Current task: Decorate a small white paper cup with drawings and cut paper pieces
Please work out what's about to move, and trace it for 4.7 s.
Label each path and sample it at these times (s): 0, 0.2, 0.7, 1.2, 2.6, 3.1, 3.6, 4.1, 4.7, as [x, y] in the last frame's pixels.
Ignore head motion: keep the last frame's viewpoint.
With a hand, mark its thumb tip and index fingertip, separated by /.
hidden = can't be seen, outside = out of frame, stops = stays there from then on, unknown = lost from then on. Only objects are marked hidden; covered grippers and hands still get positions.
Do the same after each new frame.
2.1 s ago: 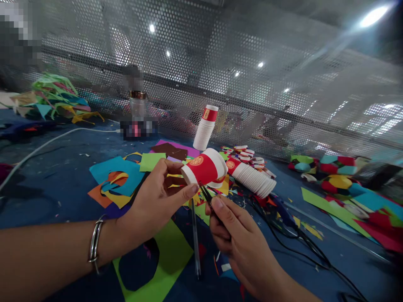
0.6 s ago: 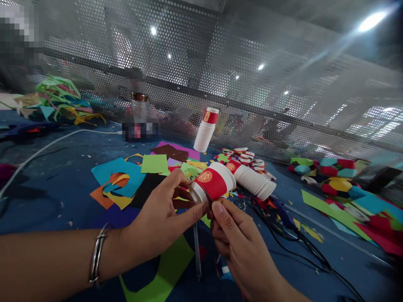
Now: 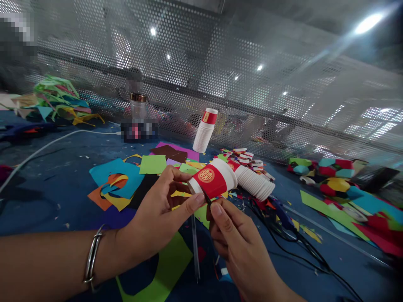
left hand: [203, 194]/[192, 184] [204, 195]/[192, 186] [203, 205]/[198, 192] [203, 188]/[200, 179] [205, 191]/[201, 178] [206, 197]/[203, 183] [206, 203]/[201, 187] [204, 198]/[196, 180] [206, 205]/[195, 188]

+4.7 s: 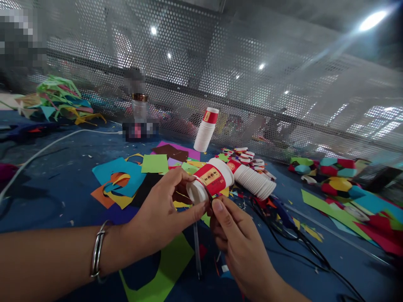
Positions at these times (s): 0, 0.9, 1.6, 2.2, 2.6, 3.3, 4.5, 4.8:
left hand: [208, 203]/[197, 187] [207, 193]/[194, 186] [207, 194]/[195, 186] [205, 195]/[195, 184] [204, 197]/[194, 184] [202, 196]/[193, 176] [207, 196]/[196, 182] [207, 197]/[196, 184]

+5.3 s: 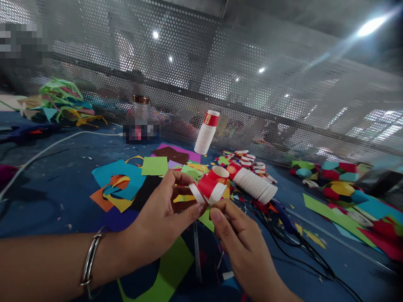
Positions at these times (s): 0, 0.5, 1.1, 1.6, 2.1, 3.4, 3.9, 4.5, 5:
small metal snips: [208, 205] [209, 205] [208, 205] [211, 203] [209, 205] [219, 196] [207, 205] stops
left hand: [208, 201]/[193, 185] [210, 203]/[194, 187] [210, 207]/[194, 190] [209, 203]/[192, 187] [210, 207]/[192, 189] [210, 205]/[203, 183] [204, 196]/[200, 184] [210, 207]/[199, 186] [209, 206]/[198, 189]
right hand: [212, 209]/[210, 222] [214, 210]/[211, 226] [213, 211]/[213, 226] [214, 208]/[215, 226] [212, 210]/[213, 227] [216, 202]/[216, 215] [210, 210]/[211, 221] stops

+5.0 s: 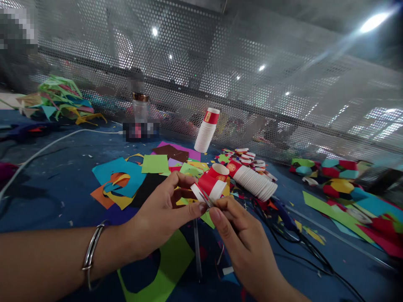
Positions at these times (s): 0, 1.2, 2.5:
white paper cup base: [198, 194] [197, 194] [195, 211]
small metal snips: [208, 202] [208, 204] [243, 179]
left hand: [209, 202]/[199, 186] [210, 205]/[193, 183] [187, 216]/[187, 210]
right hand: [211, 210]/[211, 220] [210, 212]/[210, 225] [244, 182]/[242, 193]

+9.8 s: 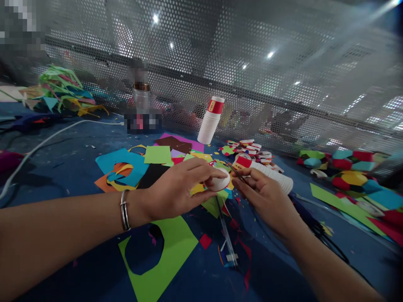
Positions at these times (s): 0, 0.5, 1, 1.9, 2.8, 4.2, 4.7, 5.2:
white paper cup base: [219, 180] [213, 175] [226, 199] [219, 179] [214, 175] stops
small metal snips: [234, 171] [235, 169] [232, 172] [240, 172] [232, 172] [224, 184] [227, 184] [228, 185]
left hand: [219, 193]/[228, 178] [215, 190]/[219, 163] [209, 191]/[217, 177] [216, 189]/[213, 187] [220, 191]/[223, 166] [219, 189]/[222, 169] [216, 187]/[217, 165] [213, 191]/[221, 167]
right hand: [232, 178]/[234, 177] [237, 172]/[233, 178] [232, 171]/[229, 182] [233, 177]/[236, 181] [235, 175]/[230, 190] [227, 187]/[235, 209] [232, 182]/[232, 203] [230, 184]/[236, 206]

